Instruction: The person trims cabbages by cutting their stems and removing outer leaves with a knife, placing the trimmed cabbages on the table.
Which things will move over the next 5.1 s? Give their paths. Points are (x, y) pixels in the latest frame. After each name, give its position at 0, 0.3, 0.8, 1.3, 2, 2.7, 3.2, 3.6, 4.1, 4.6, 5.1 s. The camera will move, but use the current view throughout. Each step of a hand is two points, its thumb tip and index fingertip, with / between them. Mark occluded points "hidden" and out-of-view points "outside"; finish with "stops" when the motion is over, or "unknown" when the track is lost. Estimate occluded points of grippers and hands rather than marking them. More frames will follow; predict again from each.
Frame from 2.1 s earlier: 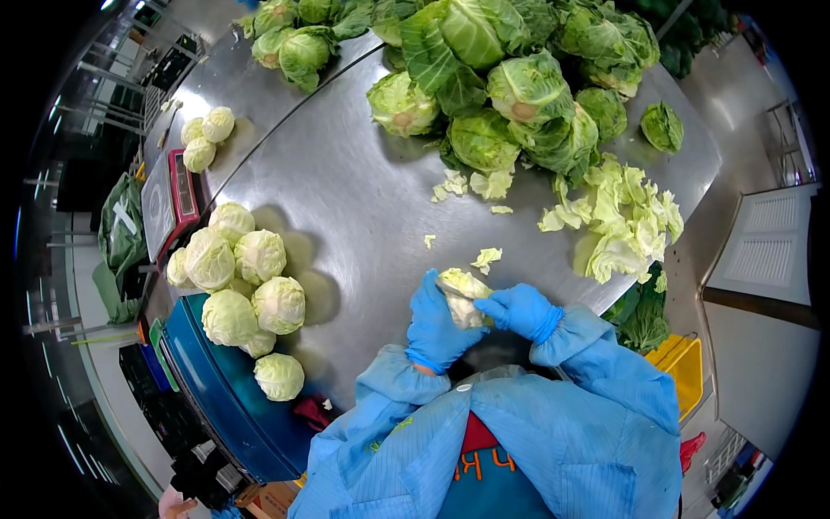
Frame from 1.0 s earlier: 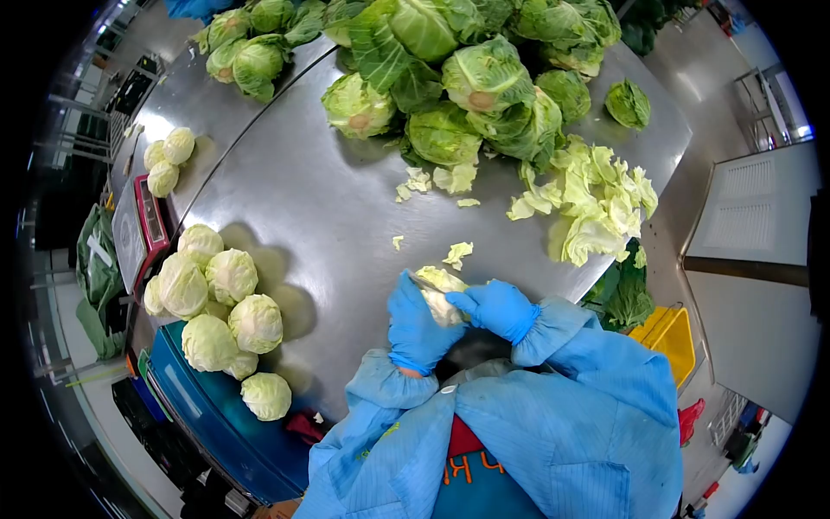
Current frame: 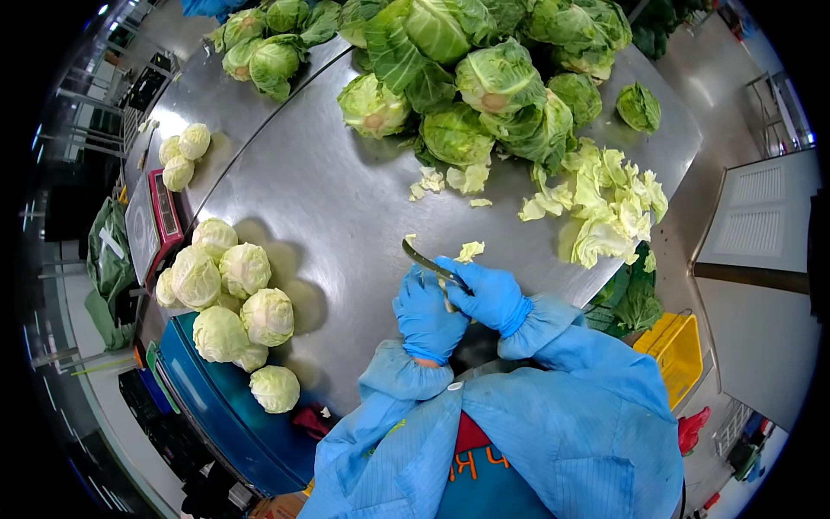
pale cabbage head: (444, 293) (447, 282) (419, 308) (418, 315) (412, 320) (414, 297) (411, 296) (415, 296) stops
curved knife: (438, 269) (467, 248) (543, 278) hidden hidden (449, 274) (441, 277) (454, 273) (451, 269) (442, 264) (457, 258)
whitish cabbage leaf: hidden hidden (518, 256) (563, 237) stops
light green cabbage leaf: hidden hidden hidden hidden (478, 295) (546, 266) stops
left hand: (461, 296)/(440, 272) (458, 298)/(430, 270) (426, 303)/(398, 283) (435, 345)/(395, 298) (437, 354)/(390, 301) (427, 313)/(404, 275) (426, 316)/(415, 282) (425, 312)/(415, 278) (423, 304)/(414, 273) (427, 307)/(407, 270) (430, 315)/(412, 271)
right hand: (449, 290)/(443, 259) (465, 268)/(466, 250) (544, 253)/(539, 249) (432, 303)/(440, 279) (497, 274)/(499, 271) (432, 296)/(417, 262) (436, 295)/(435, 279) (440, 289)/(435, 271) (441, 273)/(439, 264) (432, 290)/(425, 264) (441, 269)/(441, 253)

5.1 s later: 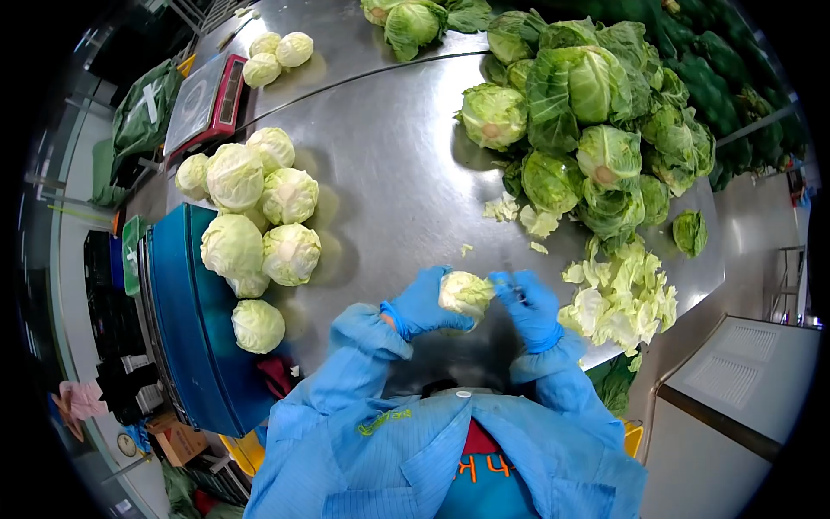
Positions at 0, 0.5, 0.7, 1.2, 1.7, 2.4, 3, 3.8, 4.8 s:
pale cabbage head: (464, 297) (446, 306) (428, 312) (409, 330) (413, 295) (466, 309) (474, 295) stops
curved knife: (516, 287) (509, 288) (506, 288) (497, 289) (507, 288) (495, 303) (486, 312) hidden (482, 286)
left hand: (471, 326)/(466, 280) (448, 338)/(438, 272) (419, 343)/(424, 285) (398, 294)/(428, 288) (444, 319)/(440, 277) (479, 341)/(451, 278) (489, 318)/(473, 283) (493, 330)/(476, 285) (505, 328)/(483, 287)
right hand: (498, 290)/(503, 276) (499, 286)/(507, 262) (534, 304)/(540, 289) (478, 316)/(475, 292) (476, 310)/(479, 278) (519, 317)/(511, 328) (493, 325)/(506, 327) (500, 311)/(502, 323) (487, 296)/(497, 315)

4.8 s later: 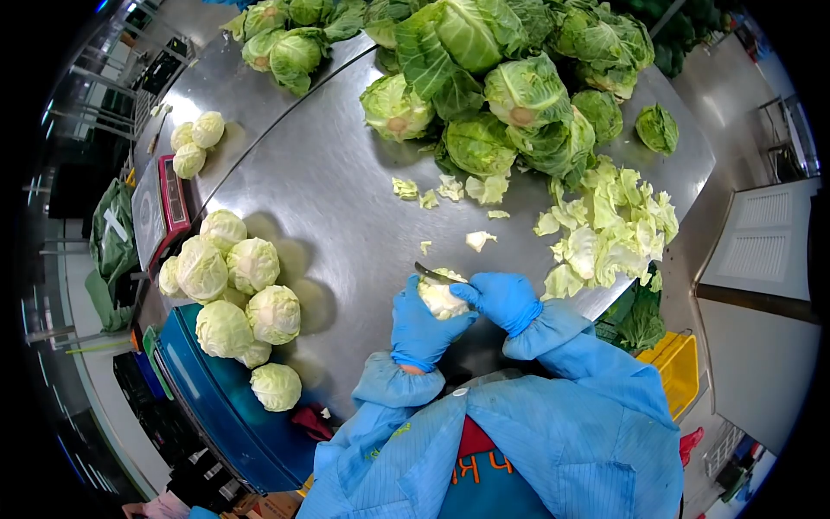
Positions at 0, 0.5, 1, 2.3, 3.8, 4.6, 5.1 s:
pale cabbage head: (442, 295) (447, 296) (436, 304) (421, 328) (416, 315) (413, 321) (410, 340)
curved knife: (447, 279) (454, 266) (454, 291) (477, 270) (446, 314) (425, 330) (457, 291)
left hand: (478, 316)/(446, 281) (474, 321)/(417, 281) (454, 314)/(415, 278) (438, 337)/(393, 303) (440, 339)/(390, 285) (446, 336)/(405, 296) (419, 362)/(402, 331)
right hand: (452, 289)/(477, 299) (452, 288)/(453, 261) (439, 302)/(441, 278) (471, 283)/(470, 283) (441, 332)/(427, 299) (428, 341)/(414, 317) (437, 306)/(434, 282)

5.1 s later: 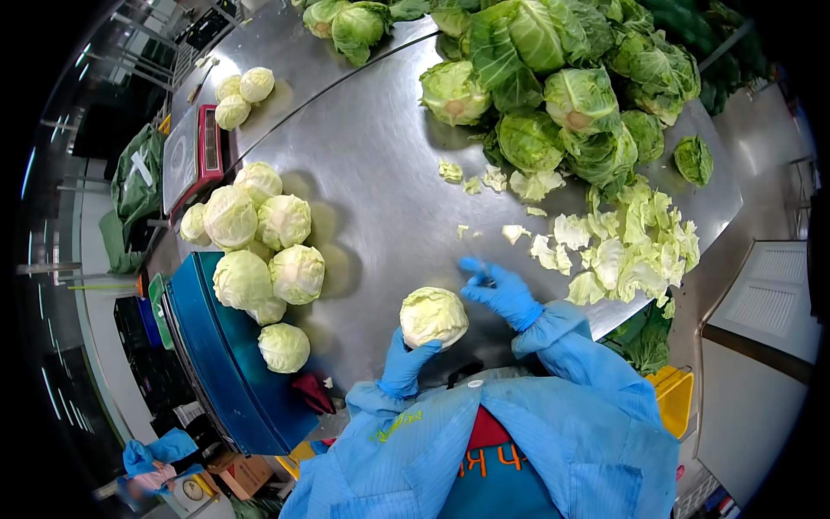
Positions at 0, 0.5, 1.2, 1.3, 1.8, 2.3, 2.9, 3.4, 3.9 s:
pale cabbage head: (433, 319) (424, 310) (444, 309) (441, 310) (425, 326) (370, 328) (427, 328) (434, 337) (452, 322)
curved knife: (488, 278) (465, 272) (503, 291) (467, 288) (574, 232) (563, 270) (544, 319) (513, 329) (514, 280)
pale green cabbage leaf: hidden hidden hidden hidden (551, 190) (576, 201) stops
left hand: (440, 341)/(426, 309) (418, 329)/(413, 294) (449, 331)/(443, 284) (455, 331)/(446, 283) (432, 325)/(453, 297) (354, 315)/(399, 295) (426, 326)/(454, 290) (387, 292)/(454, 288) (408, 286)/(455, 277)
right hand: (466, 290)/(466, 266) (446, 305)/(457, 285) (477, 307)/(478, 260) (463, 314)/(463, 273) (564, 231)/(565, 203) (579, 254)/(577, 229) (529, 309)/(525, 286) (474, 361)/(475, 318) (490, 313)/(491, 305)

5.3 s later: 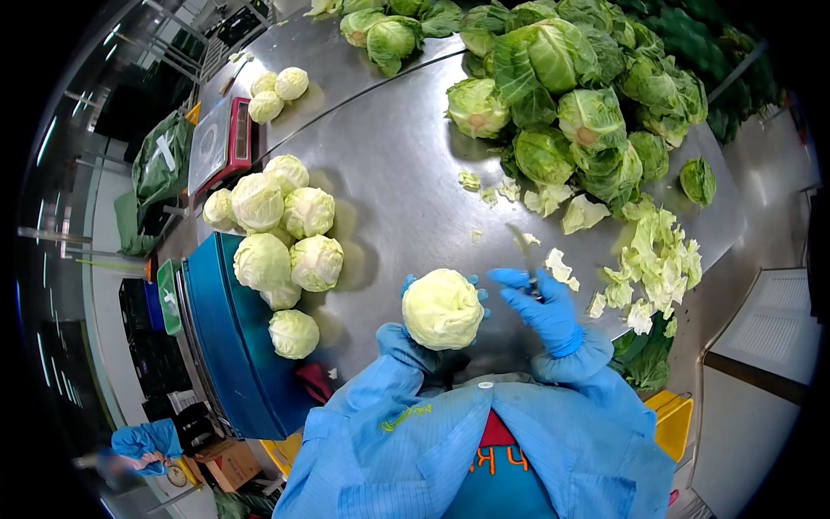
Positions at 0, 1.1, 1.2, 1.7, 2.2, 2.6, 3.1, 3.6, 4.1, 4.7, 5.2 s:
pale cabbage head: (442, 309) (459, 306) (467, 298) (466, 293) (413, 262) (432, 254) (445, 260) (454, 264) (448, 262) (454, 264) (470, 282)
curved knife: (530, 274) (512, 289) (523, 287) (517, 278) (532, 277) (519, 274) (518, 267) (485, 280) (508, 258) (512, 282) (537, 258)
left hand: (407, 275)/(464, 270) (429, 316)/(455, 250) (442, 316)/(461, 249) (438, 295)/(469, 257) (398, 259)/(438, 245) (408, 255)/(437, 236) (404, 256)/(443, 240) (428, 267)/(452, 252) (457, 286)/(435, 238) (465, 289)/(430, 238) (430, 276)/(462, 257)
right hand: (504, 295)/(504, 282) (496, 304)/(486, 298) (503, 301)/(493, 286) (502, 284)/(493, 272) (514, 281)/(504, 269) (496, 283)/(492, 267) (490, 283)/(496, 257) (478, 292)/(482, 262) (481, 285)/(489, 265) (495, 277)/(500, 269) (512, 274)/(508, 280)

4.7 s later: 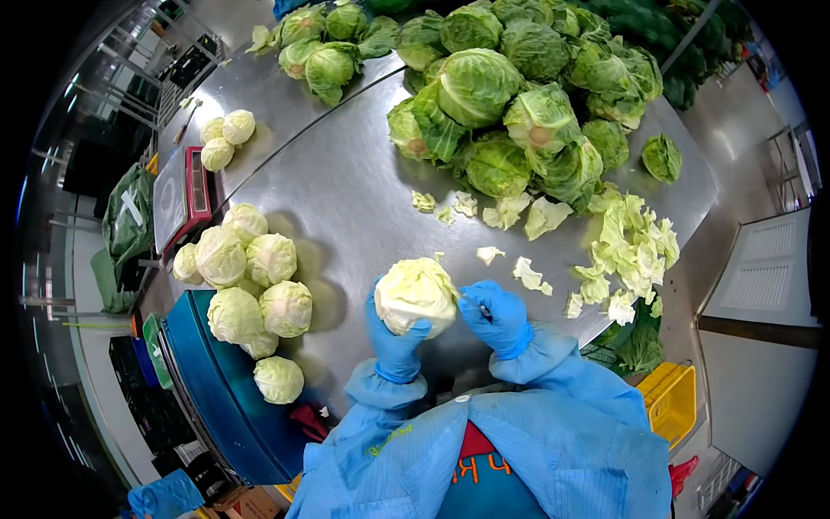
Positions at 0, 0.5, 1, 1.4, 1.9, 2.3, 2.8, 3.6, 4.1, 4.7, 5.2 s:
pale cabbage head: (415, 297) (434, 314) (441, 317) (420, 306) (450, 314) (454, 315) (459, 311) (464, 306) (462, 307) (457, 313) (454, 327)
curved knife: (477, 306) (497, 280) (517, 268) (518, 283) (499, 290) (486, 303) (472, 317) (469, 298) (493, 281) (466, 294) (554, 259)
left hand: (429, 322)/(388, 274) (393, 314)/(425, 285) (390, 309)/(432, 287) (391, 324)/(413, 282) (442, 351)/(440, 275) (474, 334)/(434, 296) (481, 332)/(437, 293) (485, 321)/(438, 290) (487, 324)/(442, 288) (489, 328)/(468, 287) (468, 346)/(445, 291)
right hand: (459, 304)/(462, 295) (473, 301)/(471, 307) (508, 279)/(501, 289) (486, 297)/(493, 262) (495, 304)/(483, 306) (506, 317)/(502, 333) (481, 327)/(494, 329) (479, 309)/(492, 318) (474, 302)/(482, 276) (476, 316)/(473, 293) (542, 261)/(546, 247)

